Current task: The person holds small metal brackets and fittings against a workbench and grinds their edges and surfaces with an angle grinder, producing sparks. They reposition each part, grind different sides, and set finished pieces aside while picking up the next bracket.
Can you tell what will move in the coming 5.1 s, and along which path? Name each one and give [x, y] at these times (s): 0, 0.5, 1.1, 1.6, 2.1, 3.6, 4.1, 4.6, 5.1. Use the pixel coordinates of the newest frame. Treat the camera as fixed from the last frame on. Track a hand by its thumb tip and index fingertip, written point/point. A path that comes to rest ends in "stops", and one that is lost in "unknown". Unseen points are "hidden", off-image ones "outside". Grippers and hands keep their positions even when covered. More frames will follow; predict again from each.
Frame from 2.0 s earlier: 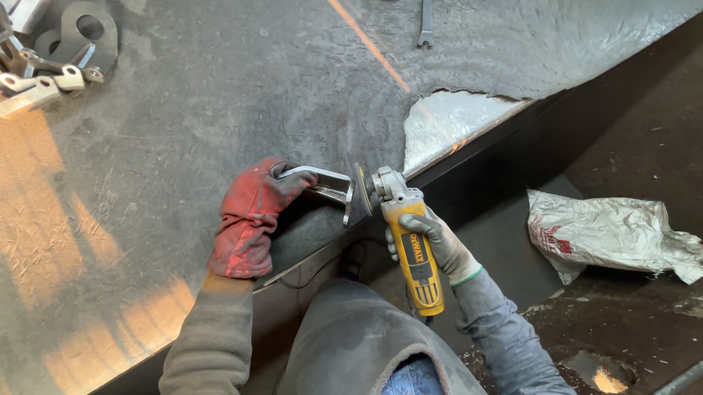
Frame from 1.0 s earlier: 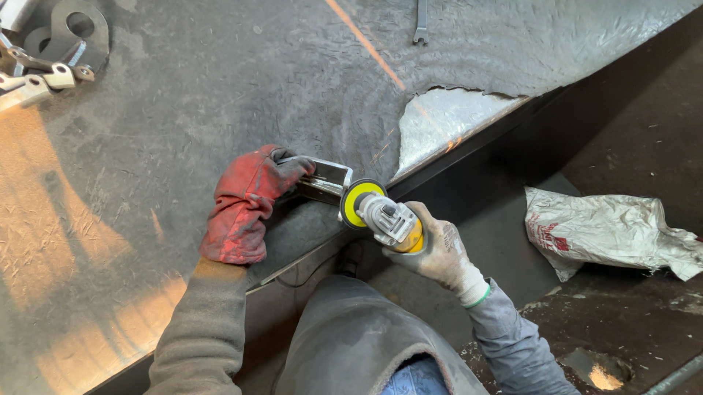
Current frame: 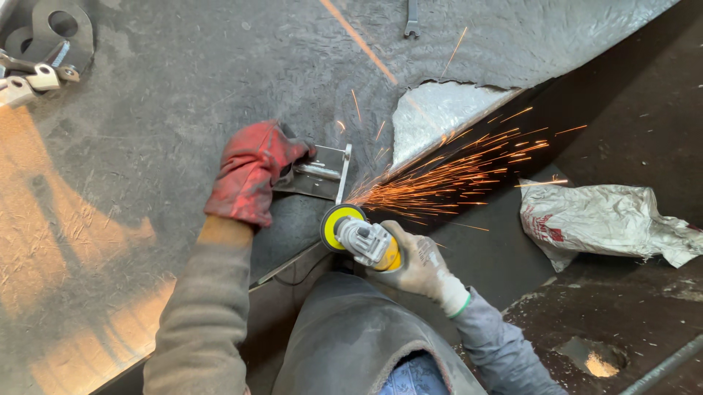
yellow angle grinder: [373, 246] [407, 238] [401, 213] [382, 205] [499, 291] [428, 253] [432, 264] [431, 268] [433, 255]
bent steel bracket with round hole: [316, 172] [314, 165] [317, 160] [317, 151] [323, 162] [371, 199] [376, 199] [380, 190] [379, 189]
left hand: [303, 142]/[288, 141] [300, 149]/[284, 142] [296, 123]/[282, 118] [298, 110]/[285, 105] [313, 125]/[300, 115] [360, 207]/[385, 187] [359, 203]/[382, 187] [371, 181]/[375, 166] [370, 174]/[369, 168]
right hand: [365, 271]/[375, 227] [390, 254]/[398, 220] [381, 228]/[385, 192] [372, 230]/[384, 192] [507, 279]/[493, 266] [420, 251]/[419, 228] [420, 271]/[414, 242] [425, 265]/[421, 236] [423, 248]/[417, 221]

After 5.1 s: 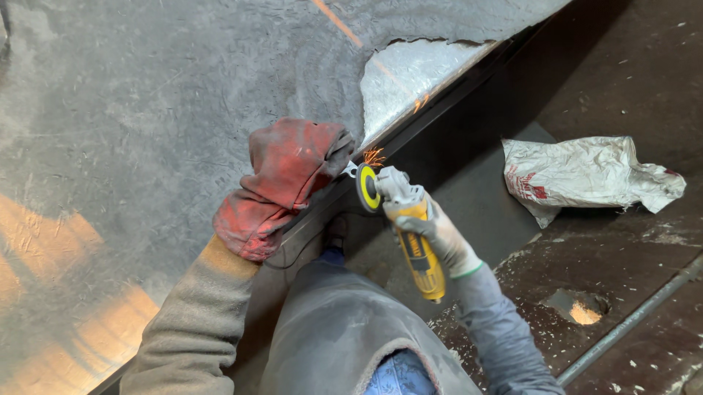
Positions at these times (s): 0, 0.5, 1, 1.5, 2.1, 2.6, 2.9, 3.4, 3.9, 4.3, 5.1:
yellow angle grinder: [412, 228] [374, 231] [389, 172] [378, 174] [379, 168] [381, 158] [383, 160] [397, 223] [393, 222] [397, 229] [389, 257]
bent steel bracket with round hole: [347, 165] [329, 160] hidden hidden hidden [318, 172] [315, 169] [334, 165] [347, 167] [348, 170] [295, 197]
left hand: [336, 149]/[333, 143] [324, 134]/[316, 129] [362, 160]/[352, 150] [375, 141]/[361, 128] [364, 130]/[345, 113] [311, 134]/[289, 114] [295, 153]/[271, 130] [329, 218]/[307, 182] [345, 231]/[322, 187] [346, 238]/[322, 189] [318, 191]/[260, 150]
right hand: [401, 222]/[394, 194] [358, 248]/[367, 213] [372, 195]/[400, 164] [363, 188]/[390, 152] [365, 186]/[389, 151] [361, 175]/[384, 140] [363, 174]/[384, 143] [379, 237]/[384, 203] [374, 228]/[369, 196] [380, 242]/[362, 214] [379, 280]/[378, 240]

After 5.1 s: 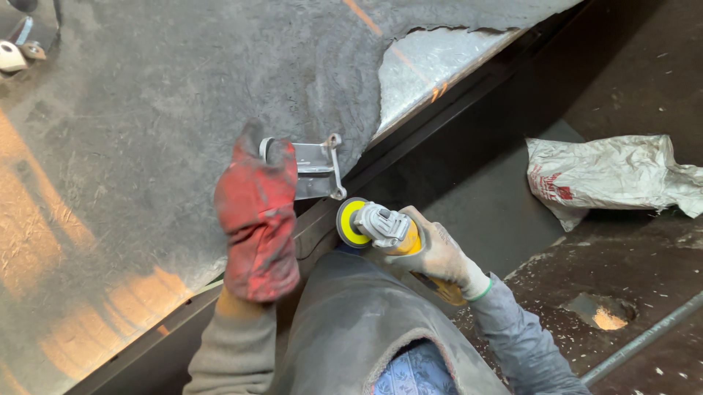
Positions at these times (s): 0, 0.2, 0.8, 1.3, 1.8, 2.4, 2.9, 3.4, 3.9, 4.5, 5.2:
yellow angle grinder: [400, 239] [423, 237] [425, 203] [420, 221] [414, 235] [414, 202] [412, 191] [459, 222] [509, 279] [469, 251] [410, 208]
bent steel bracket with round hole: [308, 168] [325, 162] [367, 142] [371, 126] [372, 142] [367, 143] [366, 134] [329, 198] [355, 87] [334, 171] [328, 178]
left hand: [329, 161]/[276, 122] [361, 173]/[304, 132] [392, 154]/[378, 116] [392, 123]/[371, 124] [376, 98]/[349, 114] [372, 97]/[344, 111] [374, 107]/[348, 116] [325, 250]/[318, 230] [324, 123]/[337, 105] [357, 140]/[366, 124] [344, 147]/[360, 126]
right hand: [388, 261]/[390, 223] [406, 249]/[409, 218] [406, 202]/[395, 177] [411, 225]/[402, 191] [407, 233]/[402, 204] [393, 199]/[411, 177] [393, 202]/[413, 173] [455, 215]/[461, 194] [523, 263]/[507, 250] [469, 247]/[473, 224] [393, 216]/[393, 185]

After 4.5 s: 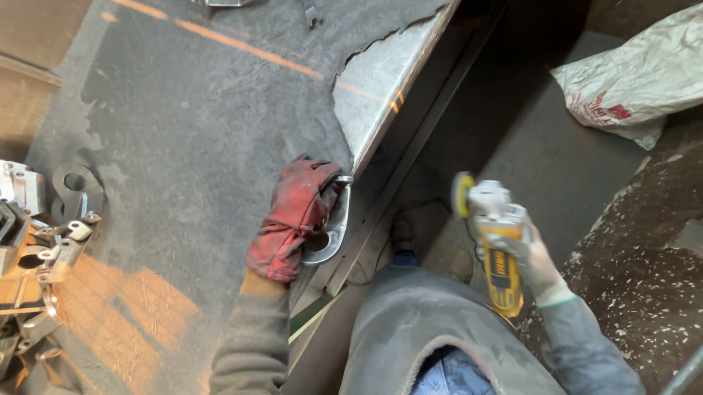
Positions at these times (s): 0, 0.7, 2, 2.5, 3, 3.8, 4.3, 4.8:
yellow angle grinder: [497, 241] [412, 226] [400, 260] [450, 240] [429, 212] [399, 243] [409, 245] [561, 250]
bent steel bracket with round hole: [327, 222] [329, 226] [322, 217] [327, 219] [336, 201] [333, 198] [334, 197] [294, 168]
left hand: [337, 185]/[338, 169] [333, 193]/[338, 169] [294, 246]/[282, 228] [306, 207]/[290, 174] [330, 191]/[317, 183] [332, 193]/[315, 180] [328, 182]/[308, 167] [290, 182]/[285, 168]
right hand: [493, 238]/[492, 211] [398, 241]/[388, 210] [398, 292]/[396, 244] [432, 262]/[431, 223] [411, 226]/[410, 189] [389, 263]/[388, 226] [402, 263]/[409, 227] [560, 233]/[567, 214]

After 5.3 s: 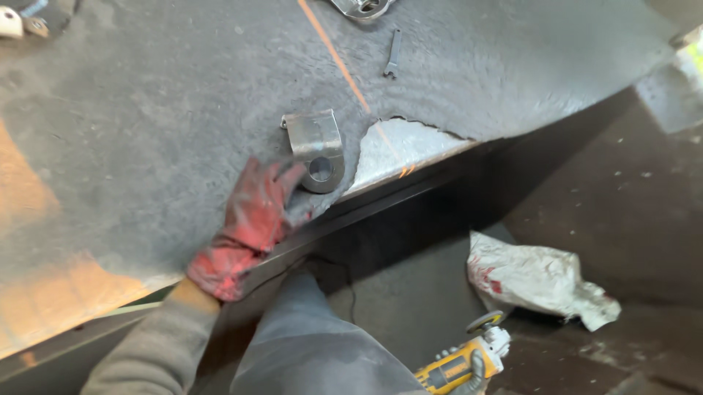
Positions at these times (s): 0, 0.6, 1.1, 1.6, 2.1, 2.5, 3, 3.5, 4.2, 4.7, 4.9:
yellow angle grinder: [466, 362] [431, 205] [390, 117] [399, 160] [413, 185] [476, 170] [435, 105] [410, 123] [398, 114] [376, 160] [379, 162]
bent steel bracket with round hole: [314, 148] [317, 133] [321, 139] [330, 128] [342, 149] [356, 106] [371, 120] [342, 112] [319, 107] [317, 97] [318, 107]
left hand: [310, 212]/[300, 163] [315, 152]/[300, 97] [309, 146]/[300, 95] [321, 151]/[313, 102] [335, 130]/[342, 121] [354, 107]/[345, 97] [366, 116]/[359, 113] [336, 102]/[319, 102] [316, 104]/[302, 102] [313, 86]/[301, 85] [313, 84]/[302, 84]
right hand: [465, 306]/[474, 288] [418, 194]/[424, 173] [368, 115]/[365, 102] [391, 183]/[387, 148] [401, 207]/[400, 175] [460, 170]/[466, 149] [422, 131]/[434, 94] [401, 150]/[404, 111] [383, 131]/[380, 100] [375, 183]/[378, 149] [378, 187]/[379, 153]

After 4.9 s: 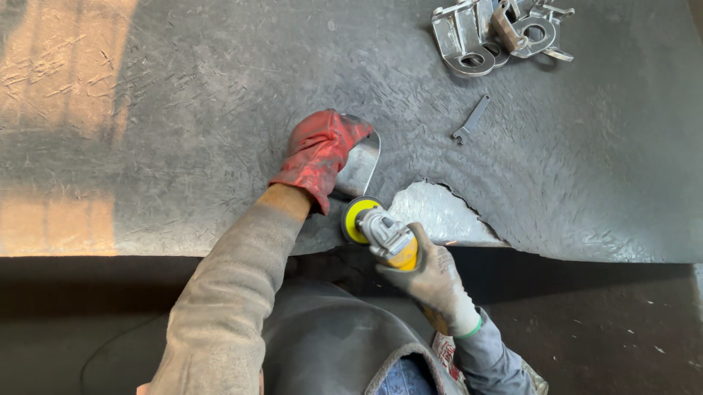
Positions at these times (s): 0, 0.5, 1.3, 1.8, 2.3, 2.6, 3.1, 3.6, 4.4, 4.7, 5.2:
yellow angle grinder: [393, 244] [434, 234] [394, 269] [441, 255] [419, 254] [393, 262] [452, 265] [456, 265] [363, 226] [405, 220] [432, 243]
bent steel bracket with round hole: [358, 160] [355, 184] [355, 183] [347, 182] [350, 181] [348, 181] [342, 191] [344, 205] [335, 181] [332, 189] [339, 194]
left hand: [364, 137]/[354, 127] [356, 182]/[347, 169] [347, 181]/[339, 171] [339, 178]/[333, 170] [345, 183]/[341, 176] [338, 180]/[334, 176] [342, 179]/[336, 174] [337, 206]/[346, 160] [315, 183]/[313, 162] [334, 210]/[315, 170] [338, 215]/[310, 170]
right hand: [380, 270]/[398, 233] [418, 224]/[423, 203] [388, 295]/[404, 257] [422, 260]/[432, 227] [396, 260]/[398, 214] [388, 289]/[407, 252] [427, 267]/[447, 237] [439, 257]/[451, 232] [361, 257]/[374, 207] [387, 247]/[410, 206] [424, 218]/[421, 206]

